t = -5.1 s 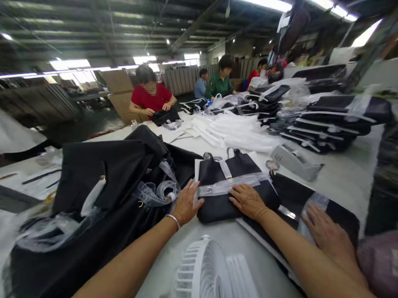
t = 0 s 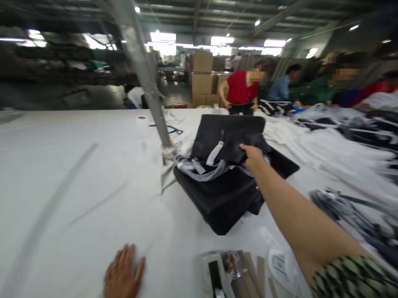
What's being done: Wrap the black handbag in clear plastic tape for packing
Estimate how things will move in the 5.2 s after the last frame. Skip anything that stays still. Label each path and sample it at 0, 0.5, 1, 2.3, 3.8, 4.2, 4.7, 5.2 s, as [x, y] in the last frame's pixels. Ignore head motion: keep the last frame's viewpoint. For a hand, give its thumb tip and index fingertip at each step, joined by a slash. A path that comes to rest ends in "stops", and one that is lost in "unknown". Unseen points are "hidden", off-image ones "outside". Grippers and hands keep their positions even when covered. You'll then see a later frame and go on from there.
black handbag with wrapped straps: [229, 141] [156, 99] hidden [119, 243] hidden [47, 238] outside outside
left hand: [145, 249]/[140, 237] [128, 271]/[126, 254] outside [63, 239]/[53, 255] unknown
right hand: [242, 142]/[245, 141] [134, 106]/[137, 88] unknown

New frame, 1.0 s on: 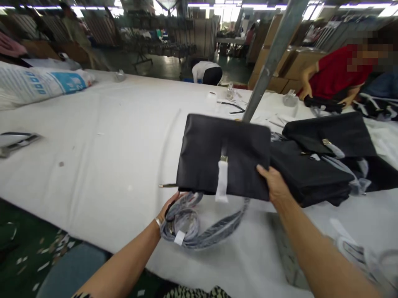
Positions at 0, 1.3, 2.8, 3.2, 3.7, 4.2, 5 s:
black handbag with wrapped straps: hidden [216, 180] hidden [250, 153] [217, 205] [219, 204] [215, 213]
left hand: [180, 190]/[189, 195] [192, 164]/[187, 170] unknown

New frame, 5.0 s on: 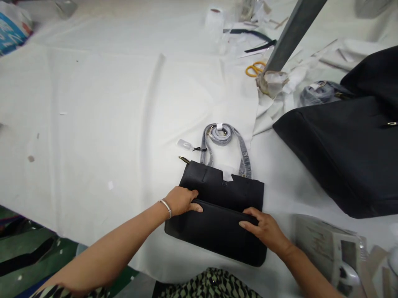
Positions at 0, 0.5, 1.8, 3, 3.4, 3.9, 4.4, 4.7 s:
black handbag with wrapped straps: [218, 213] [217, 210] [219, 210] [220, 212] [215, 209] [226, 226] [226, 231] [227, 227]
left hand: [203, 209]/[194, 199] [218, 241]/[220, 209] [214, 235]/[217, 208] [170, 205]/[164, 198] [168, 202]/[164, 203] [161, 225]/[164, 220] [156, 222]/[153, 239] [150, 221]/[156, 237]
right hand: [241, 220]/[243, 216] [238, 217]/[242, 213] [232, 178]/[226, 170] [255, 224]/[264, 220] [263, 237]/[268, 230] unknown

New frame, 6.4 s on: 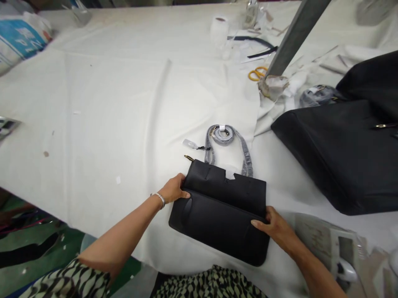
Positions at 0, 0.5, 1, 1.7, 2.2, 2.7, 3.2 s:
black handbag with wrapped straps: [221, 211] [220, 220] [222, 233] [214, 225] [215, 225] [221, 219] [234, 218]
left hand: [189, 195]/[187, 182] [188, 202]/[190, 191] [194, 212]/[194, 204] [223, 273]/[232, 247] [220, 266]/[231, 249] [211, 238]/[206, 227] [227, 242]/[225, 223]
right hand: [254, 219]/[259, 209] [255, 230]/[255, 213] [252, 244]/[251, 222] [248, 247]/[250, 225] [248, 245]/[251, 232] [268, 188]/[247, 208] [282, 206]/[261, 220]

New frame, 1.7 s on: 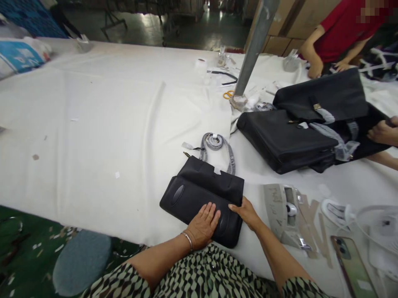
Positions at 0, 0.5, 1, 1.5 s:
black handbag with wrapped straps: [205, 199] [205, 198] [209, 173] [217, 175]
left hand: [214, 237]/[219, 212] [212, 231]/[219, 214] [203, 182]/[199, 183] [213, 188]/[212, 183]
right hand: [230, 204]/[232, 194] [230, 204]/[232, 198] [235, 151]/[225, 167] [246, 167]/[235, 178]

